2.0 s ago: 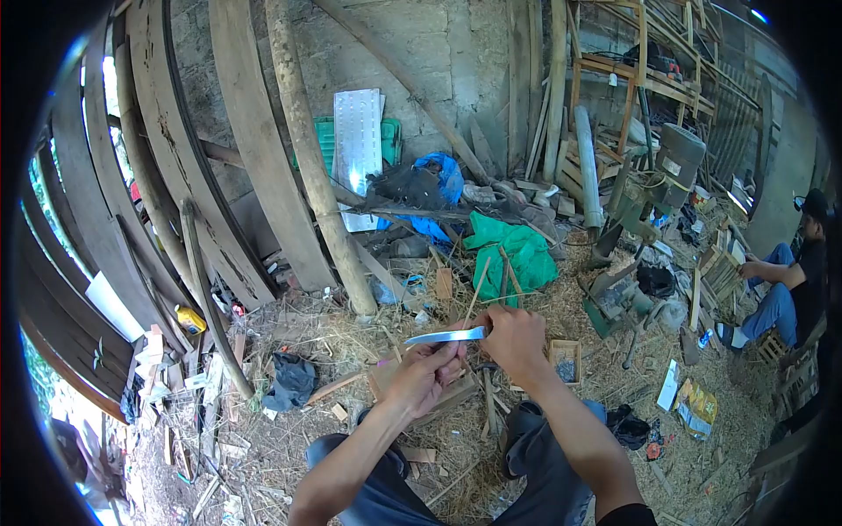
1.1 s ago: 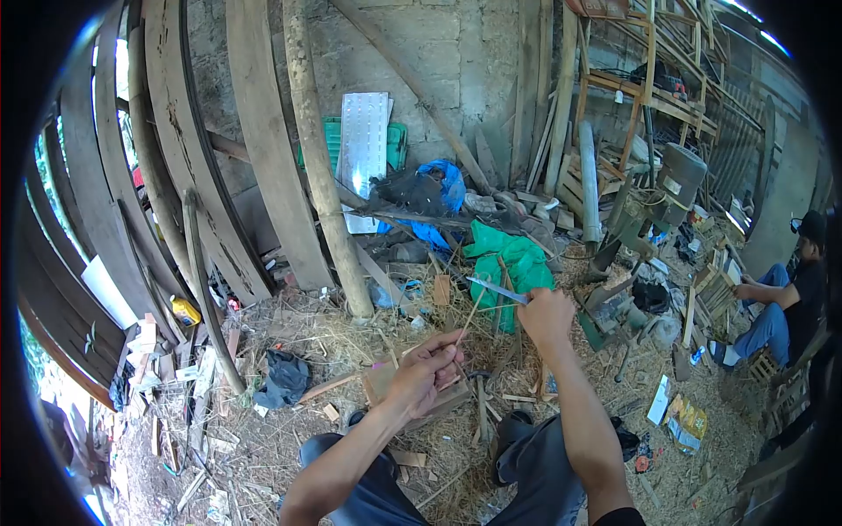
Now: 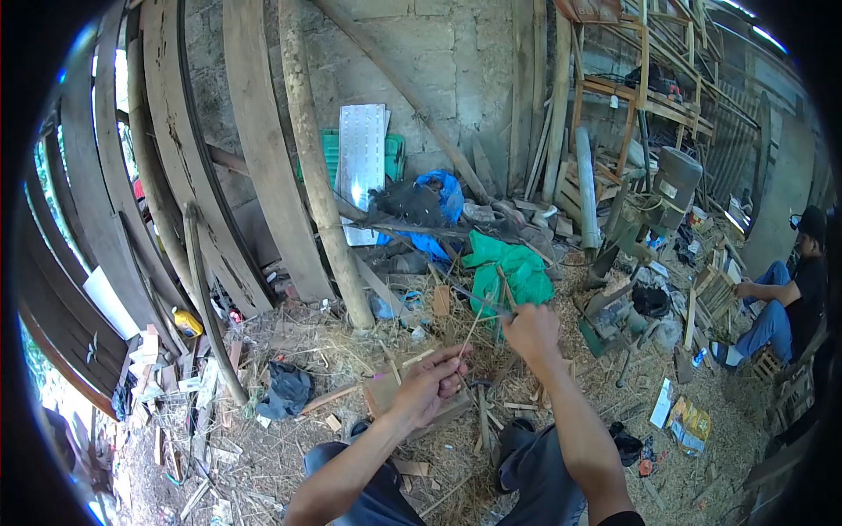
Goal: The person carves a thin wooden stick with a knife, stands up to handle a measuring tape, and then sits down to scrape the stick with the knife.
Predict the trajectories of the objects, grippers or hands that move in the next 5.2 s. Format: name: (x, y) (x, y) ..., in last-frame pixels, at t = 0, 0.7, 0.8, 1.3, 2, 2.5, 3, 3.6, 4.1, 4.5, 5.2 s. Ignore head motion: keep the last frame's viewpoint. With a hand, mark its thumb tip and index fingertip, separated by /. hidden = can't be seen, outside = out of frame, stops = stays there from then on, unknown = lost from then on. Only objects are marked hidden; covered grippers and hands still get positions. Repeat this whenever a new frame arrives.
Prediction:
knife with dark handle: (493, 308) (462, 352) (474, 328) (511, 296) (493, 322) (457, 343) (465, 335) (462, 336) (523, 294) (498, 307) (470, 337)
thin wooden stick: (470, 334) (456, 341) (456, 341) (474, 334) (454, 351) (437, 381) (445, 376) (432, 374) (443, 376) (456, 349) (467, 335)
left hand: (456, 359)/(468, 347) (451, 359)/(458, 350) (451, 364)/(459, 354) (464, 366)/(469, 354) (448, 355)/(443, 353) (451, 348)/(455, 331) (460, 348)/(468, 347) (439, 346)/(452, 335) (454, 358)/(468, 349) (455, 353)/(465, 349) (457, 356)/(471, 347)
right hand: (509, 318)/(516, 316) (483, 348)/(491, 348) (489, 334)/(500, 337) (490, 315)/(486, 313) (467, 339)/(469, 340) (471, 342)/(483, 341) (490, 325)/(491, 327) (473, 334)/(478, 333) (532, 302)/(536, 306) (470, 331)/(467, 330) (490, 331)/(492, 331)

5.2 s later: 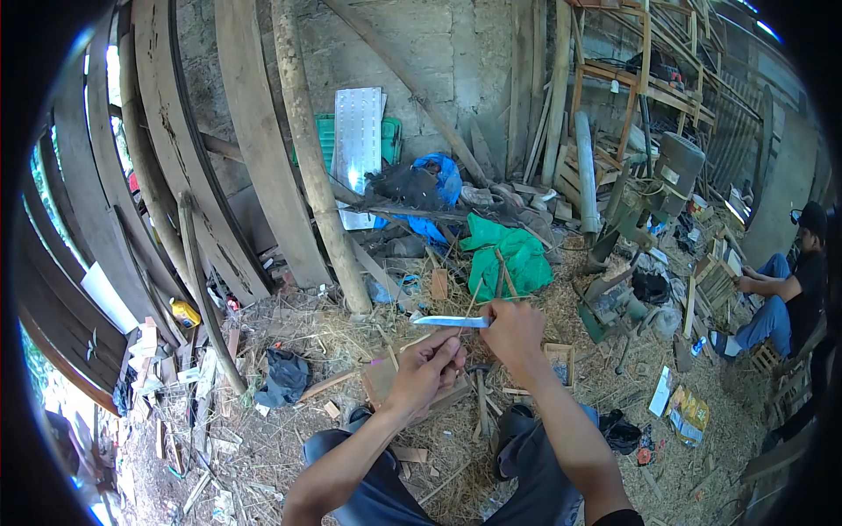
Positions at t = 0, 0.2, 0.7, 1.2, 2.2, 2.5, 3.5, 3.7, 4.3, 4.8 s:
knife with dark handle: (467, 322) (484, 310) (487, 307) (462, 333) (460, 336) (509, 304) (458, 334) (463, 327) (459, 330) (487, 308)
left hand: (454, 342)/(468, 332) (455, 344)/(468, 327) (447, 342)/(457, 329) (454, 348)/(457, 337) (456, 351)/(458, 341) (453, 350)/(464, 347) (445, 343)/(459, 340) (447, 342)/(460, 339) (444, 341)/(459, 339) (446, 345)/(454, 342)
right hand: (488, 316)/(490, 316) (499, 304)/(503, 306) (499, 315)/(501, 312) (485, 330)/(492, 326) (472, 335)/(475, 331) (509, 305)/(514, 309) (476, 329)/(482, 329) (479, 319)/(484, 319) (471, 330)/(476, 325) (499, 318)/(504, 314)

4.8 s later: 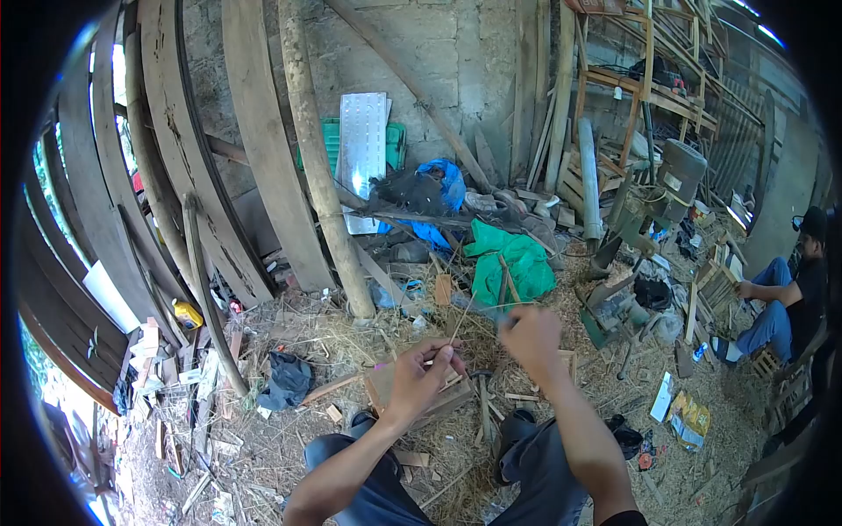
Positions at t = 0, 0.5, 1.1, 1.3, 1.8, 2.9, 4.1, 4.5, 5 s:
knife with dark handle: (492, 313) (496, 307) (466, 338) (529, 285) (534, 292) (490, 325) (476, 342) (527, 303) (511, 294)
thin wooden stick: (460, 326) (460, 326) (459, 333) (463, 334) (463, 334) (459, 369) (449, 371) stops
left hand: (452, 349)/(460, 346) (451, 350)/(459, 344) (451, 353)/(457, 350) (450, 360)/(453, 355) (450, 357)/(454, 353) (461, 356)/(474, 341) (451, 348)/(465, 329) (456, 353)/(469, 331) (459, 349)/(471, 334)
right hand: (504, 323)/(509, 319) (513, 314)/(516, 314) (489, 330)/(497, 330) (536, 301)/(543, 303) (533, 298)/(541, 306) (507, 319)/(512, 319) (495, 332)/(500, 331) (532, 308)/(536, 312) (532, 304)/(537, 308)

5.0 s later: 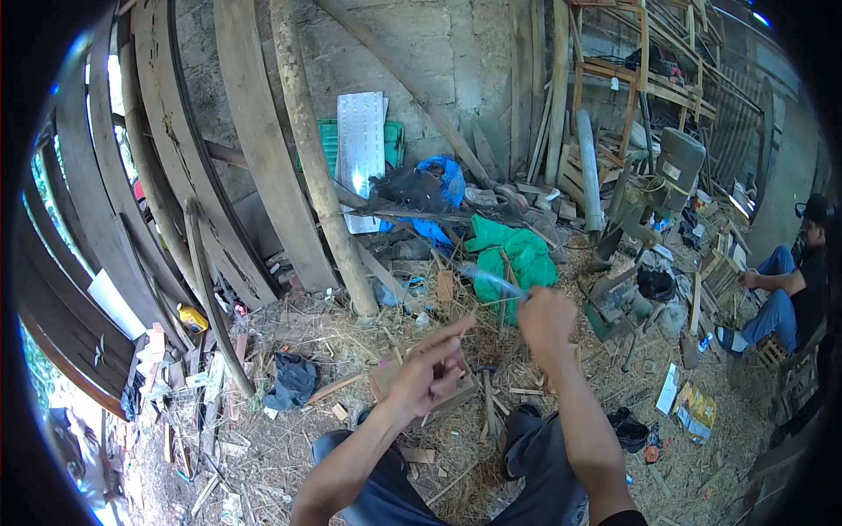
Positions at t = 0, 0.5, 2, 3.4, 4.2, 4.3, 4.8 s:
knife with dark handle: (509, 288) (481, 322) (479, 304) (464, 313) (478, 311) (450, 340) (475, 303)
thin wooden stick: (449, 363) (446, 357) (456, 289) (466, 298) (478, 297) (473, 294) (468, 299)
left hand: (455, 344)/(467, 328) (453, 343)/(462, 327) (443, 336)/(451, 332) (442, 336)/(452, 341) (453, 344)/(461, 348) (449, 339)/(456, 341) (452, 340)/(460, 347)
right hand: (530, 297)/(536, 301) (498, 315)/(504, 315) (498, 304)/(502, 301) (478, 317)/(488, 314) (494, 317)/(505, 316) (470, 342)/(478, 334) (491, 313)/(501, 311)

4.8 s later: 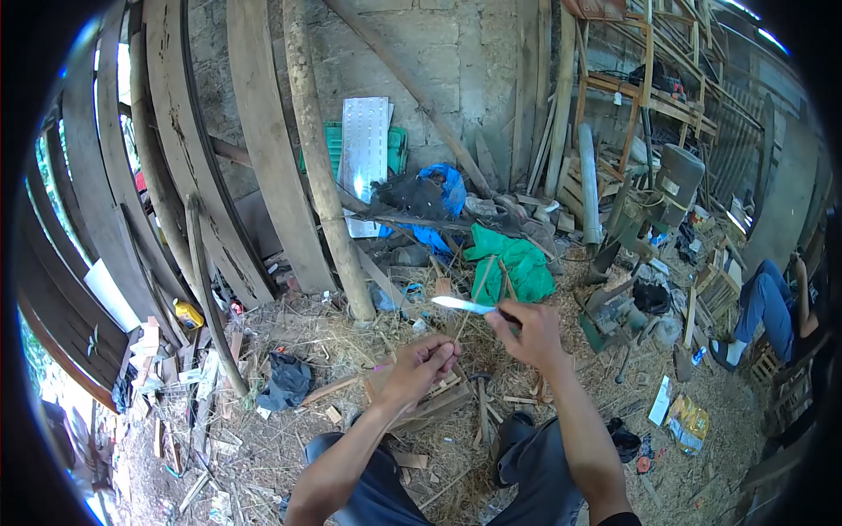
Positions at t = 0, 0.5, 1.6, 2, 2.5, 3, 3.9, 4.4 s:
knife with dark handle: (478, 309) (473, 302) (477, 308) (460, 319) (481, 288) (481, 296) (521, 285) (472, 359)
thin wooden stick: (471, 305) (469, 306) (462, 298) (457, 296) (464, 316) (470, 318) (487, 333) (484, 337)
left hand: (454, 344)/(461, 352) (448, 345)/(456, 352) (443, 339)/(447, 345) (441, 334)/(449, 338) (443, 350)/(447, 354) (447, 350)/(450, 353) (471, 357)/(480, 358) (465, 365)/(477, 341)
right hand: (492, 320)/(502, 318) (484, 313)/(495, 314) (499, 308)/(508, 317) (475, 326)/(489, 323) (495, 297)/(506, 305) (498, 304)/(508, 312) (483, 320)/(479, 318) (482, 331)/(493, 338)

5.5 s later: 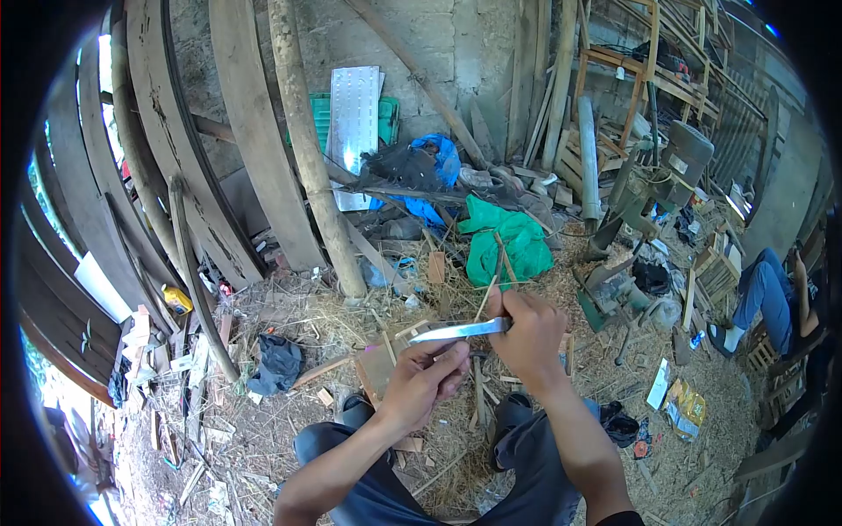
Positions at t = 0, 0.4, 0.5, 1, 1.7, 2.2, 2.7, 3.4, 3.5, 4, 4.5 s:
knife with dark handle: (476, 329) (475, 328) (481, 321) (549, 271) (470, 320) (535, 282) (533, 286) (471, 309) (472, 307) (485, 296) (465, 314)
thin wooden stick: (479, 317) (482, 321) (480, 320) (471, 316) (472, 317) (461, 326) (474, 324) stops
left hand: (459, 347)/(471, 341) (465, 349)/(477, 342) (465, 348)/(477, 332) (447, 345)/(460, 326) (455, 340)/(470, 329) (452, 345)/(463, 324) (462, 351)/(472, 329) (452, 338)/(468, 326) (456, 339)/(471, 327) (462, 346)/(474, 335) (454, 342)/(464, 339)
right hand: (495, 291)/(508, 312) (505, 288)/(512, 310) (513, 283)/(518, 306) (560, 268)/(562, 279) (498, 296)/(502, 304) (539, 286)/(538, 286) (529, 274)/(535, 294) (487, 314)/(470, 301) (486, 316)/(470, 310) (499, 306)/(486, 312) (483, 323)/(474, 329)

